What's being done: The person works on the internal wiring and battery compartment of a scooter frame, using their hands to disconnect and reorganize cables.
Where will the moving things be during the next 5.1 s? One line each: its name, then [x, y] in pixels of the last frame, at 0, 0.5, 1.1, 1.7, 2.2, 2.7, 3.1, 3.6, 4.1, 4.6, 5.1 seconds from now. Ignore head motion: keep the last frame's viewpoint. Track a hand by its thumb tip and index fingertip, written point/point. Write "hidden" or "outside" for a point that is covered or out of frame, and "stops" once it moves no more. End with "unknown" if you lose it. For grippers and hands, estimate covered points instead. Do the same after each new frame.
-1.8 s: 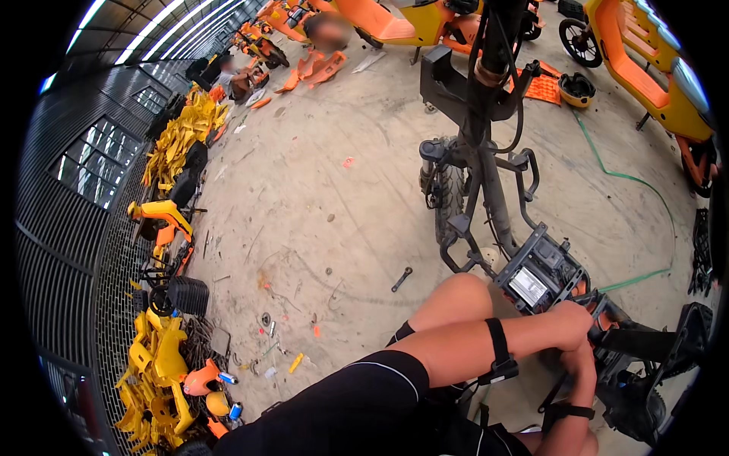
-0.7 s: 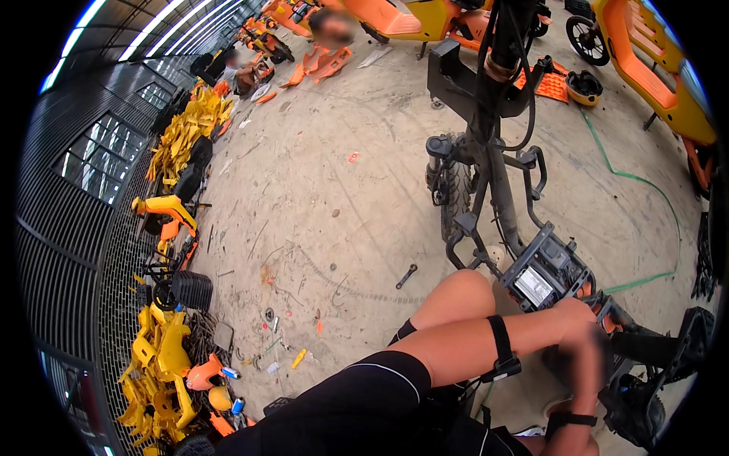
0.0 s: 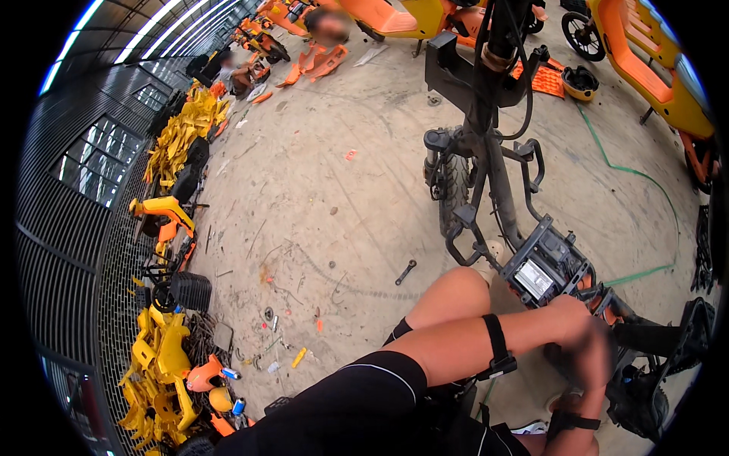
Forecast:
dark-handled adjustable wrench: hidden [568, 375] hidden hidden [556, 384] [553, 378] [553, 378] [564, 385] hidden hidden hidden
left hand: [573, 334]/[570, 330] [585, 318]/[581, 316] [583, 324]/[580, 321] [581, 311]/[582, 306] [591, 307]/[588, 300] [590, 308]/[586, 302] [591, 311]/[586, 305] stops
right hand: [583, 350]/[588, 331] [592, 339]/[593, 336] [590, 338]/[599, 320] [594, 333]/[606, 319] [579, 353]/[590, 347] [573, 351]/[583, 347] [574, 350]/[584, 345] [574, 351]/[588, 335] [579, 355]/[584, 331] stops

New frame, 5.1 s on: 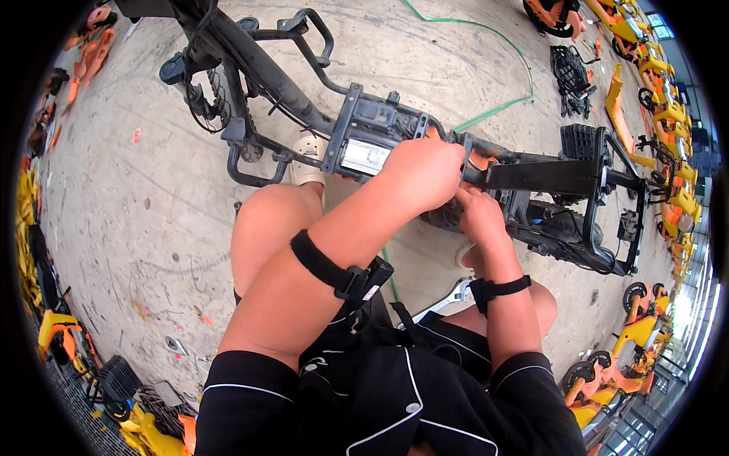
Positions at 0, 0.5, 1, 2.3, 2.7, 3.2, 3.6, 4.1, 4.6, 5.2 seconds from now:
dark-handled adjustable wrench: hidden hidden [466, 249] [440, 216] [421, 229] [427, 232] [432, 234] [439, 238] [467, 214] [435, 125]
left hand: [451, 175]/[442, 169] [451, 175]/[443, 169] [449, 178]/[439, 173] [448, 180]/[439, 174] [447, 180]/[435, 174] [444, 182]/[432, 177] [448, 183]/[437, 175] [449, 187]/[430, 188] [465, 237]/[438, 234] [446, 152]/[432, 176]
right hand: [469, 210]/[455, 192] [469, 212]/[453, 196] [463, 212]/[470, 190] [454, 190]/[451, 199] [444, 201]/[460, 201] [460, 211]/[458, 195] [462, 211]/[459, 197] [455, 194]/[453, 179] [486, 182]/[485, 174] [463, 185]/[448, 190]

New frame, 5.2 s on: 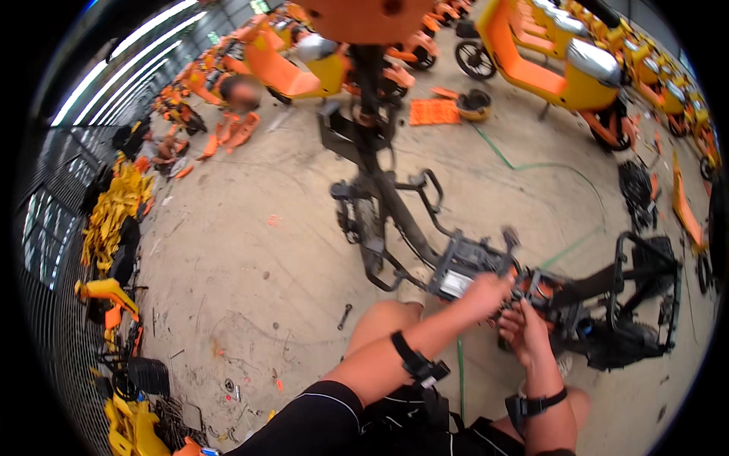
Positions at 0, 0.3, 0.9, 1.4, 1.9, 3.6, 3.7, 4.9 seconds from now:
dark-handled adjustable wrench: [506, 258] [447, 231] [527, 316] [517, 349] [515, 357] hidden hidden [514, 347]
left hand: [511, 277]/[502, 297] [458, 238]/[464, 259] [521, 341]/[505, 344] [511, 367]/[494, 374] [495, 380]/[485, 381] [490, 374]/[486, 375] [490, 374]/[486, 375] [499, 371]/[486, 371]
right hand: [524, 303]/[514, 308] [519, 305]/[512, 307] [541, 290]/[535, 289] [525, 322]/[530, 317] [524, 329]/[532, 320] [534, 330]/[529, 312] [535, 329]/[528, 311] [524, 327]/[528, 325]

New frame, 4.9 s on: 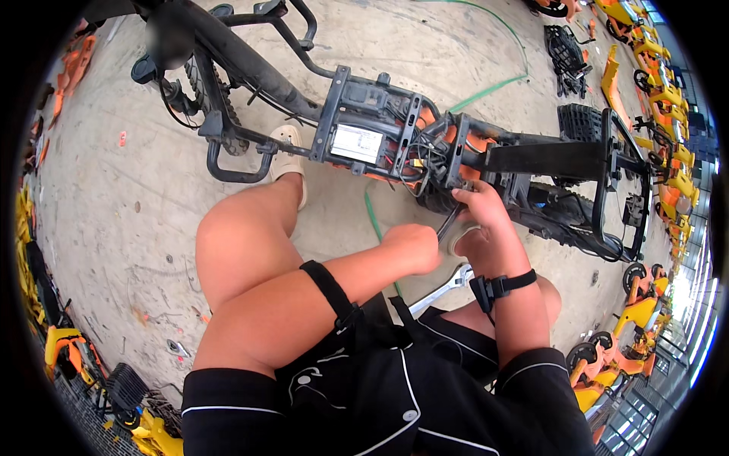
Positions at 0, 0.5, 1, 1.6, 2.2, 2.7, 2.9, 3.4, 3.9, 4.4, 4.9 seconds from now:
dark-handled adjustable wrench: [449, 220] [434, 200] hidden hidden [424, 205] [437, 225] [440, 230] hidden hidden hidden [452, 224]
left hand: [438, 258]/[420, 256] [402, 218]/[401, 217] [395, 215]/[397, 206] [395, 233]/[398, 221] [391, 241]/[396, 227] [409, 256]/[406, 249] [413, 253]/[411, 249] [405, 239]/[409, 234] [403, 233]/[408, 228] [406, 233]/[409, 228] [443, 235]/[418, 229]
right hand: [455, 192]/[458, 187] [452, 177]/[455, 179] [444, 179]/[454, 172] [445, 186]/[452, 173] [442, 180]/[453, 167] [448, 186]/[458, 172] [451, 188]/[458, 174] [457, 189]/[452, 176] [461, 187]/[452, 184] [465, 187]/[454, 181] [457, 177]/[459, 166]

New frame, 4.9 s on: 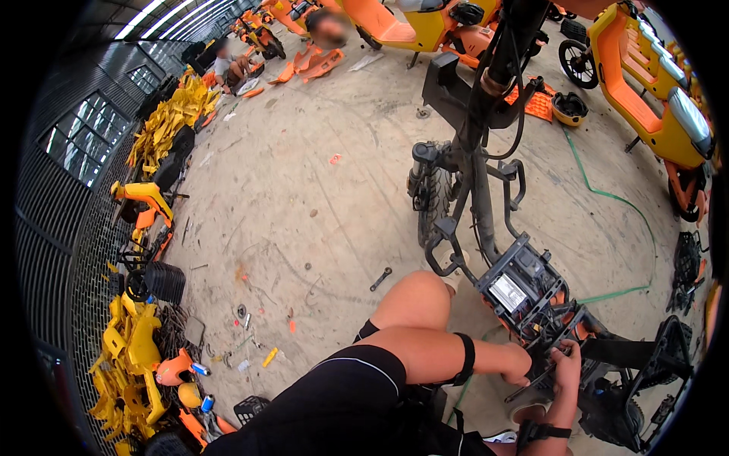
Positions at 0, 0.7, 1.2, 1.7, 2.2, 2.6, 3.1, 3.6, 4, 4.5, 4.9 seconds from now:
dark-handled adjustable wrench: [532, 382] [552, 362] [552, 362] [541, 381] [535, 379] [532, 370] [531, 364] [525, 356] [518, 362] [522, 398] [537, 398]
left hand: [522, 385]/[508, 373] [534, 381]/[521, 379] [532, 380]/[516, 378] [527, 398]/[514, 395] [508, 399]/[501, 391] [503, 379]/[500, 373] [501, 364]/[500, 360] [493, 355]/[491, 354] [488, 371]/[482, 363] [502, 420]/[501, 415] [507, 416]/[524, 418]
right hand: [555, 349]/[560, 343] [578, 340]/[569, 345] [582, 338]/[570, 339] [563, 355]/[566, 353] [553, 356]/[556, 358] [555, 350]/[554, 356] [556, 348]/[551, 356] [551, 341]/[546, 352] [544, 343]/[548, 350] [538, 355]/[549, 349] [540, 361]/[550, 346]

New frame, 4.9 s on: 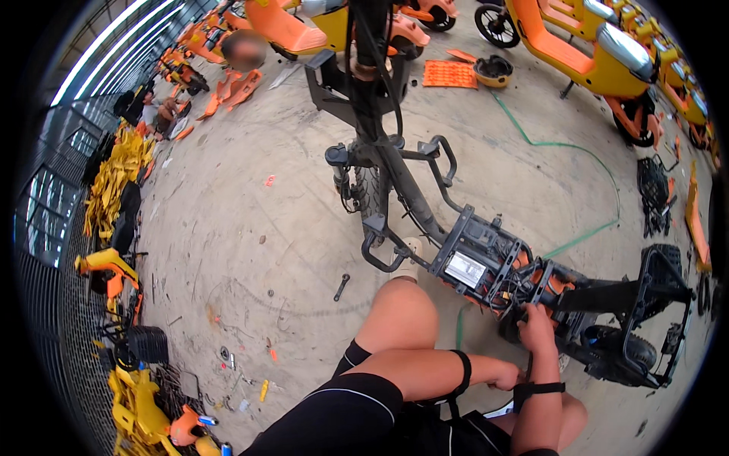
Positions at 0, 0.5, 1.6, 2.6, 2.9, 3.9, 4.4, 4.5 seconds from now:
dark-handled adjustable wrench: [530, 363] [520, 361] hidden hidden hidden [507, 305] stops
left hand: [505, 387]/[524, 384] [508, 377]/[504, 376] [505, 310]/[504, 304] [504, 300]/[500, 286] [494, 295]/[482, 285] [499, 316]/[485, 306] [493, 311]/[485, 301] [490, 310]/[485, 299]
right hand: [521, 326]/[526, 309] [522, 321]/[529, 310] [545, 294]/[540, 295] [556, 305]/[555, 303] [507, 337]/[508, 335] [488, 362]/[482, 357] [488, 358]/[483, 349] [488, 357]/[482, 348]

